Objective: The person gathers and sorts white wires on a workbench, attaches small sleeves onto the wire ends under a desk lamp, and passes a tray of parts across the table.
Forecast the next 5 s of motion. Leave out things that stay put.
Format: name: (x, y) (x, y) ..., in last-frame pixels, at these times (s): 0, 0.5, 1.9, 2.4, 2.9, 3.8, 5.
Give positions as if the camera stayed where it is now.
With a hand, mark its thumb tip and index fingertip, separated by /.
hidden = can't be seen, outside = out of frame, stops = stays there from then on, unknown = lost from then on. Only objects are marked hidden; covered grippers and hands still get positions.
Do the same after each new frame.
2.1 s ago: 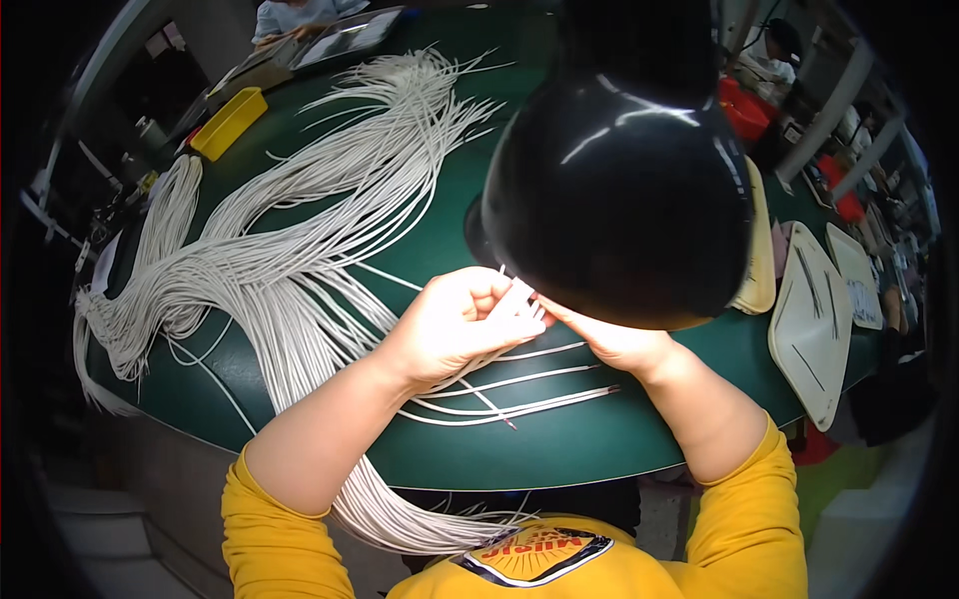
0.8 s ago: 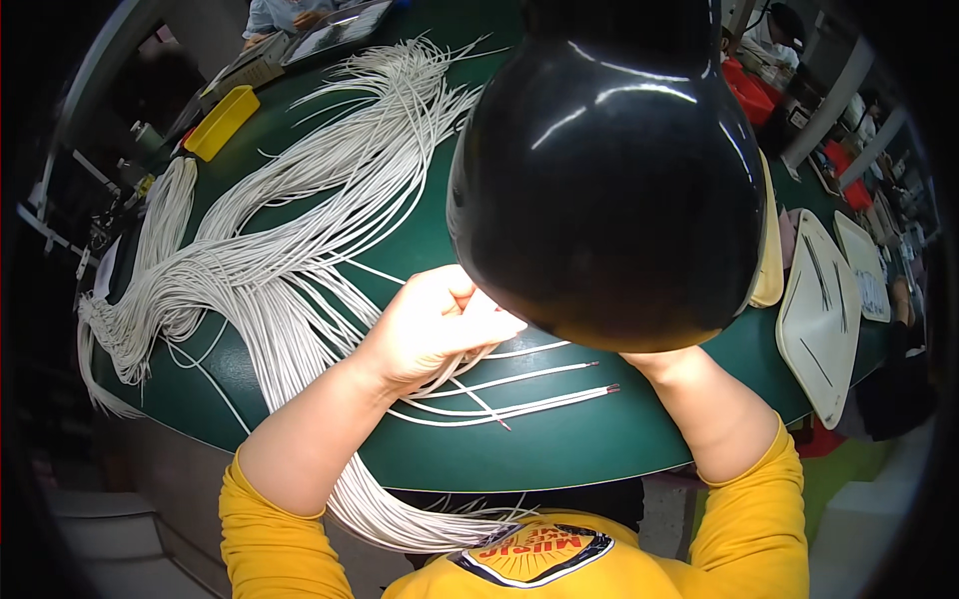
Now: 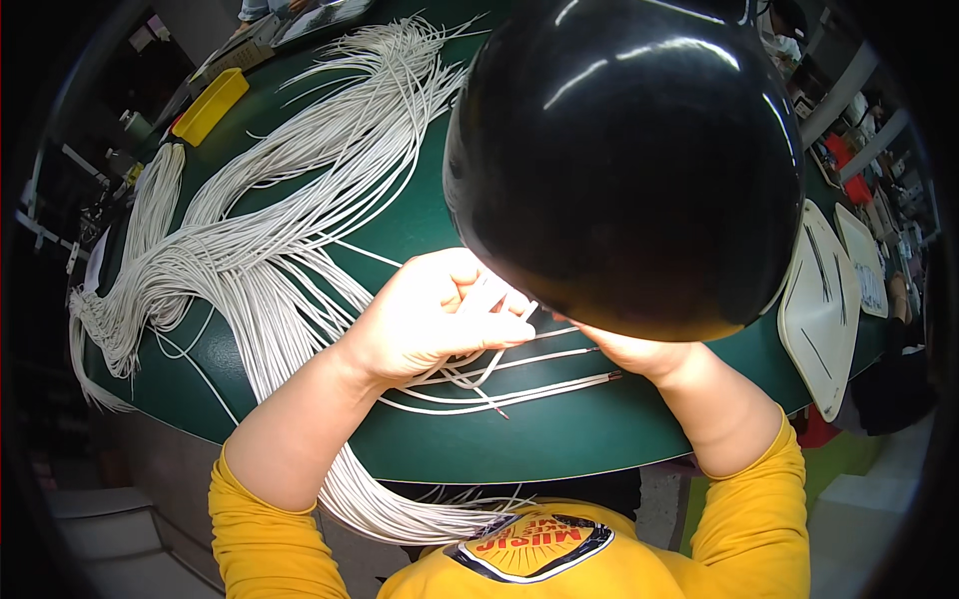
small bunch of white wires: (482, 307) (486, 303) (496, 292) (499, 297) (496, 293) (506, 301) (487, 288)
left hand: (525, 329)/(499, 316) (528, 332)/(474, 325) (520, 313)/(531, 307) (530, 322)/(539, 310) (536, 329)/(530, 309) (533, 329)/(533, 300) (523, 305)/(520, 279)
right hand: (551, 317)/(552, 276) (579, 283)/(578, 251) (560, 314)/(559, 281) (572, 298)/(564, 280) (566, 290)/(551, 265) (577, 273)/(568, 247) (568, 294)/(566, 268)

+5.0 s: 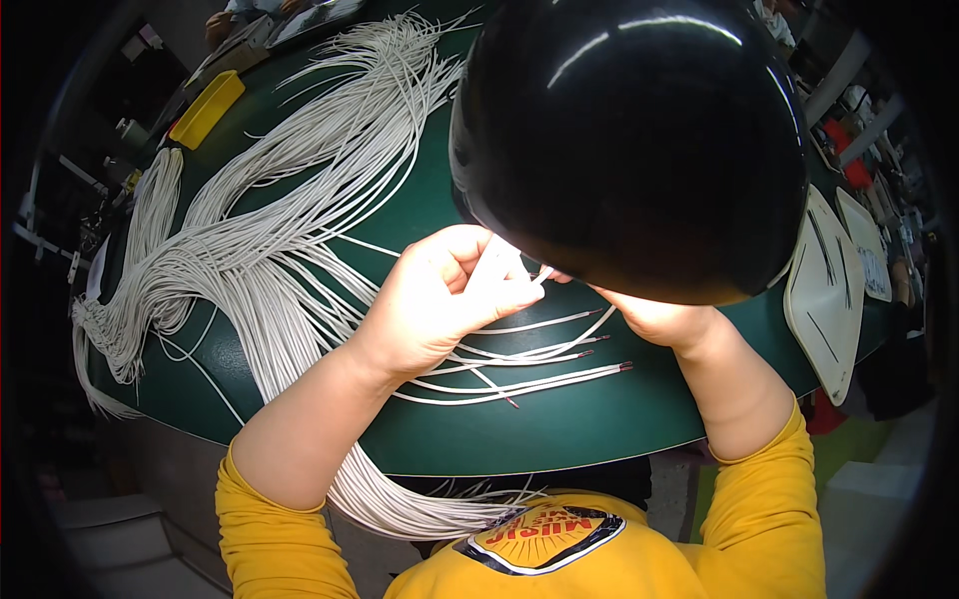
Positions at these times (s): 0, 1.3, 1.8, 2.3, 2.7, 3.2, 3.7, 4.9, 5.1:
small bunch of white wires: (491, 277) (490, 294) (489, 295) (503, 283) (503, 276) (506, 274) (508, 278) (509, 268) (509, 270)
left hand: (528, 292)/(524, 267) (520, 283)/(523, 269) (517, 280)/(518, 267) (527, 283)/(526, 270) (531, 296)/(531, 264) (526, 282)/(535, 277) (534, 299)/(528, 265) (524, 277)/(524, 261) (524, 273)/(528, 259)
right hand: (573, 281)/(571, 254) (597, 269)/(598, 219) (612, 255)/(618, 221) (581, 272)/(579, 237) (568, 267)/(561, 238) (573, 257)/(550, 254) (577, 270)/(554, 244) (566, 264)/(545, 243) (567, 268)/(551, 247)

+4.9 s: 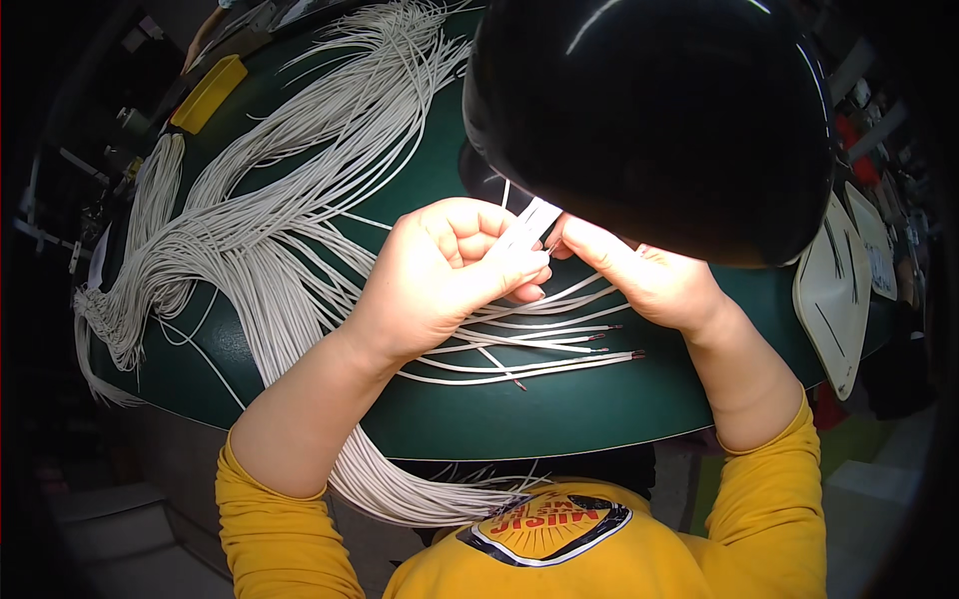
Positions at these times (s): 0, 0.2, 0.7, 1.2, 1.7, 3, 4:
small bunch of white wires: (517, 244) (517, 246) (523, 256) (534, 262) (531, 268) (516, 263) (498, 254)
left hand: (533, 253)/(532, 239) (533, 250)/(536, 236) (542, 257)/(550, 259) (558, 266)/(560, 266) (556, 277)/(559, 260) (559, 289)/(556, 265) (537, 262)/(548, 241)
right hand: (577, 241)/(554, 220) (577, 245)/(561, 223) (635, 225)/(623, 187) (608, 227)/(601, 197) (603, 239)/(594, 207) (575, 276)/(560, 241) (657, 260)/(674, 224)

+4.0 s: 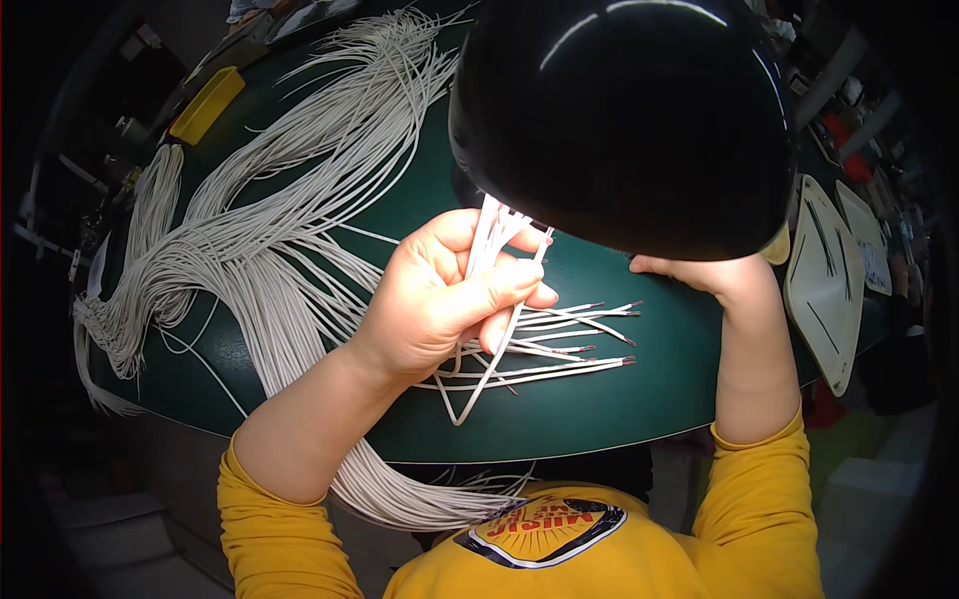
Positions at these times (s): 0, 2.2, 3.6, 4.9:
left hand: (525, 268)/(535, 248) (515, 255)/(520, 234) (548, 276)/(538, 281) (510, 238)/(524, 241)
right hand: (645, 265)/(662, 229) (591, 283)/(621, 238) (602, 241)/(596, 233) (570, 259)/(569, 243)

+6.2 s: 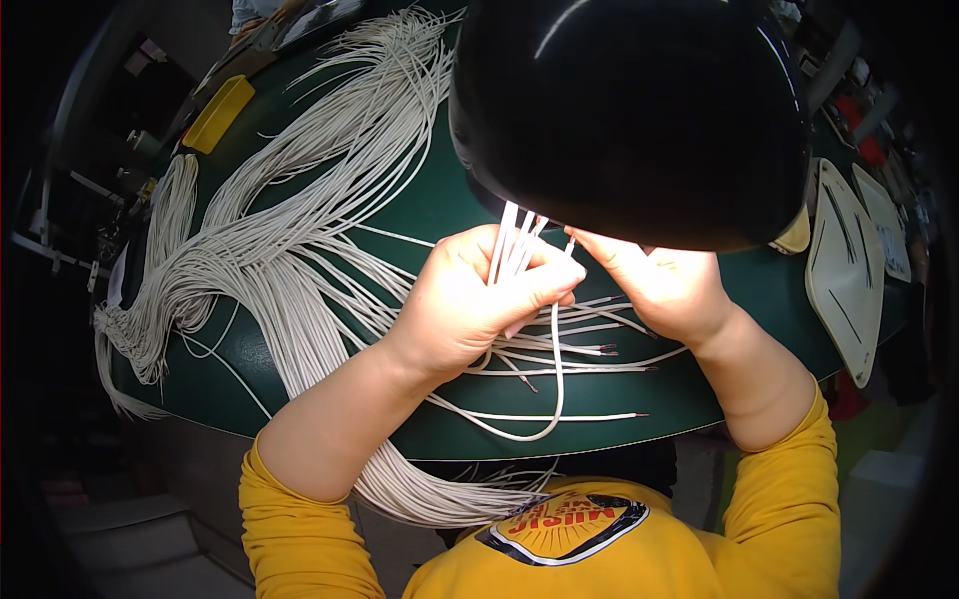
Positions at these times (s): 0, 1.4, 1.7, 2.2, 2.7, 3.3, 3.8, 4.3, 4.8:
small bunch of white wires: (512, 262) (542, 280) (546, 282) (554, 288) (548, 295) (543, 301) (560, 323) stops
left hand: (565, 273)/(568, 279) (567, 289)/(569, 266) (573, 289)/(572, 262) (569, 298)/(569, 282) (561, 286)/(563, 271) (563, 293)/(554, 276) (573, 310)/(567, 290) (571, 298)/(565, 288) (554, 287)/(548, 282)
right hand: (586, 235)/(579, 223) (632, 218)/(610, 206) (599, 240)/(589, 222) (603, 240)/(600, 224) (609, 239)/(599, 226) (609, 240)/(604, 222) (634, 210)/(638, 192) (626, 218)/(624, 203) (630, 209)/(635, 175)

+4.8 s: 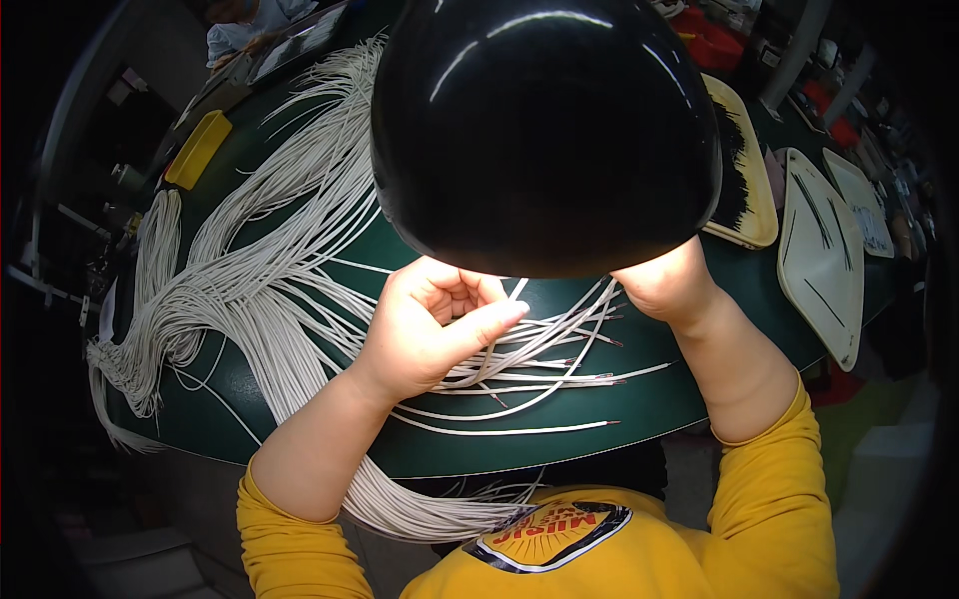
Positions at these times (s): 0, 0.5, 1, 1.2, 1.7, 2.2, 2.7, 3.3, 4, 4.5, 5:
small bunch of white wires: (517, 341) (449, 349) (479, 297) (481, 288) (306, 228) (367, 114) (348, 186) stops
thick bundle of white wires: (297, 383) (297, 383) (297, 383) (297, 383) (297, 383) (297, 383) (297, 383) (353, 457) (361, 462) (357, 463) (359, 456)
left hand: (509, 305)/(503, 301) (401, 207)/(396, 185) (449, 345)/(449, 272) (441, 313)/(445, 283) (314, 201)/(322, 206) (378, 84)/(332, 90) (228, 331)/(220, 353) (371, 477)/(388, 440) (371, 489)/(380, 457) (378, 489)/(382, 457) (376, 491)/(387, 452)
right hand: (572, 225)/(576, 192) (514, 422)/(453, 311) (530, 285)/(518, 263) (528, 288)/(506, 263) (497, 341)/(460, 329) (485, 361)/(464, 350) (478, 378)/(453, 370) (373, 443)/(350, 393) (364, 410)/(375, 398) (358, 431)/(389, 416) (365, 428)/(378, 421)

